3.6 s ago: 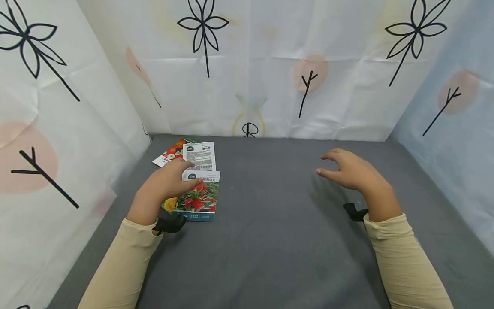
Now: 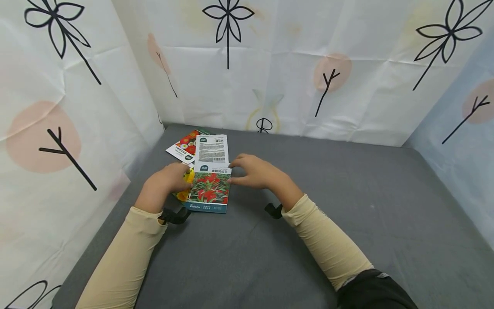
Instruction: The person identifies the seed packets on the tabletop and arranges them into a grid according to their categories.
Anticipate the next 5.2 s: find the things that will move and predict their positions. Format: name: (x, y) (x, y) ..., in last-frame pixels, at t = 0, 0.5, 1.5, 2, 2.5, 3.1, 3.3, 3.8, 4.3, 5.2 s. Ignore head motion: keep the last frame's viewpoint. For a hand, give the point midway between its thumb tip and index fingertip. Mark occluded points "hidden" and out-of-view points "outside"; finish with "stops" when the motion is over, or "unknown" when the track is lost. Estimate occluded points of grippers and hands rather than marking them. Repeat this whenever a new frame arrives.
right hand: (227, 176) (213, 183) (202, 190) (201, 191) (201, 191) (203, 192) (203, 192) (205, 192) (207, 193) (211, 195)

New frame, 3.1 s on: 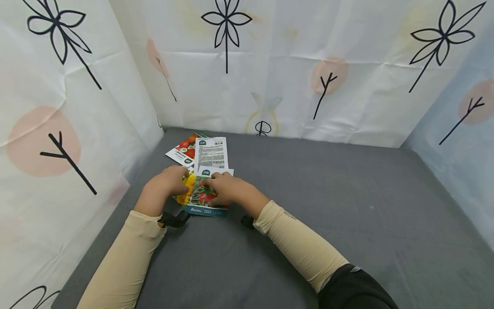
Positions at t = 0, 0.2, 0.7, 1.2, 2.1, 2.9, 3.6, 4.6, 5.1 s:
red flower seed packet with teal strip: (210, 191) (211, 191) (212, 191) (214, 191) (218, 192) (221, 192) (224, 193) (228, 192) (230, 193)
right hand: (202, 195) (203, 195) (204, 195) (206, 195) (210, 197) (213, 197) (216, 197) (220, 197) (222, 197)

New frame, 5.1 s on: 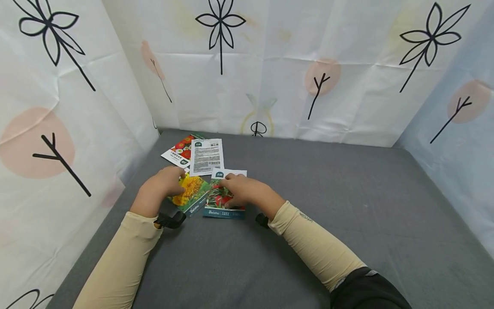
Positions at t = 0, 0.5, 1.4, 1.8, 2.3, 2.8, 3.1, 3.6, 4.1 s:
red flower seed packet with teal strip: (226, 193) (229, 193) (232, 193) (234, 193) (235, 192) (237, 192) (238, 192) stops
right hand: (219, 197) (222, 197) (225, 197) (227, 198) (228, 198) (230, 197) (231, 196) stops

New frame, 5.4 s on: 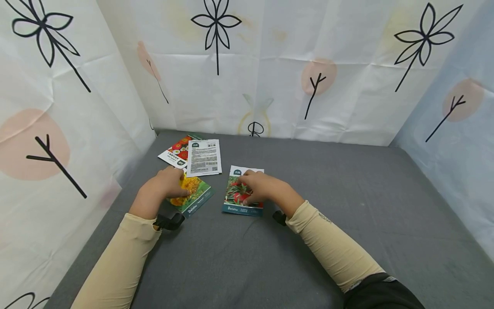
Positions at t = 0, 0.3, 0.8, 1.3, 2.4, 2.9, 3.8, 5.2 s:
red flower seed packet with teal strip: (244, 191) (245, 191) (246, 189) (248, 190) (254, 189) (256, 189) (261, 189) (269, 188)
right hand: (238, 195) (238, 195) (240, 195) (242, 194) (248, 193) (251, 193) (255, 193) (264, 192)

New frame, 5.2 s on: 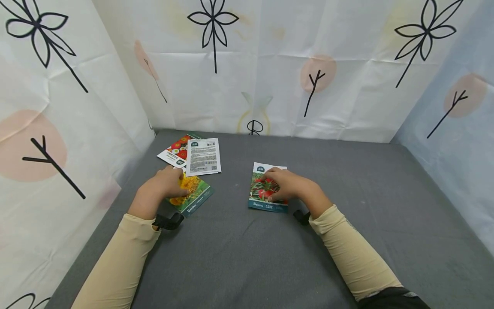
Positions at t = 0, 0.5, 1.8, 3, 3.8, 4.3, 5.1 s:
red flower seed packet with teal strip: (269, 187) (272, 187) (279, 187) (286, 187) (291, 187) (294, 187) (298, 187)
right hand: (263, 191) (266, 191) (274, 191) (281, 191) (285, 191) (288, 191) (292, 191)

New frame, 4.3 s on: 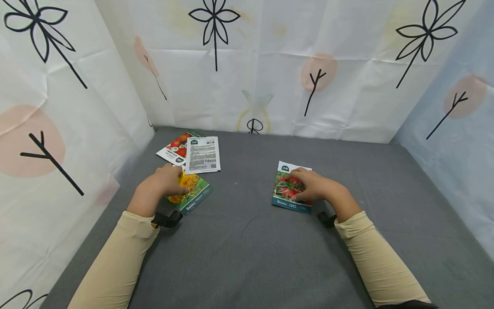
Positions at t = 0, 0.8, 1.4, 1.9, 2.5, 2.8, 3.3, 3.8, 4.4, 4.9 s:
red flower seed packet with teal strip: (293, 186) (298, 187) (302, 188) (305, 188) (310, 188) (313, 188) (318, 189) stops
right hand: (287, 190) (291, 191) (296, 191) (300, 191) (306, 192) (307, 192) (312, 193) stops

